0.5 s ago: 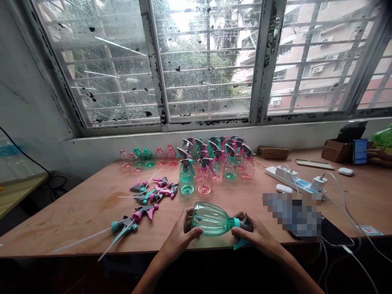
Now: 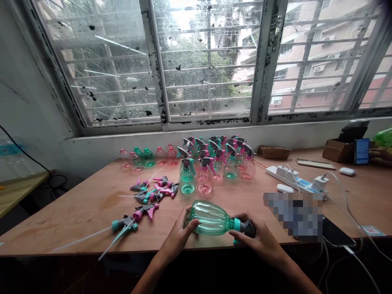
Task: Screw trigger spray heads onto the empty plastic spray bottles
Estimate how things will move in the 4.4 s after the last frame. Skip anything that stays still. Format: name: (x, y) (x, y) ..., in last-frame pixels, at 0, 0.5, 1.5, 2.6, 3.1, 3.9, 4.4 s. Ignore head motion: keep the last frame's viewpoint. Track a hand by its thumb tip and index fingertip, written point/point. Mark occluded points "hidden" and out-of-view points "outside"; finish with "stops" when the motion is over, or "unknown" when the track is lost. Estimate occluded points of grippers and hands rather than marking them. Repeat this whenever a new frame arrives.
left hand: (198, 217)/(201, 206) (203, 236)/(200, 203) (205, 237)/(194, 198) (209, 240)/(191, 198) (209, 241)/(194, 200) (208, 241)/(194, 199) (207, 237)/(195, 199)

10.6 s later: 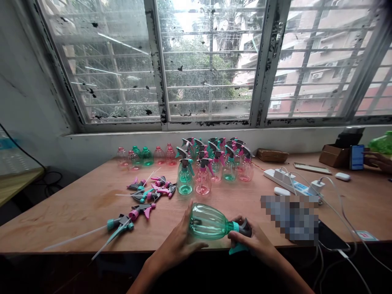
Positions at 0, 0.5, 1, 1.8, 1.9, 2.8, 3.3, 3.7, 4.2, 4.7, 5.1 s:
right hand: (229, 233)/(230, 229) (229, 233)/(229, 228) (229, 232)/(230, 229) (228, 231)/(230, 228) (229, 231)/(231, 228) (230, 229)/(232, 227) (230, 230)/(230, 226) (230, 228)/(232, 227) (230, 226)/(232, 226) stops

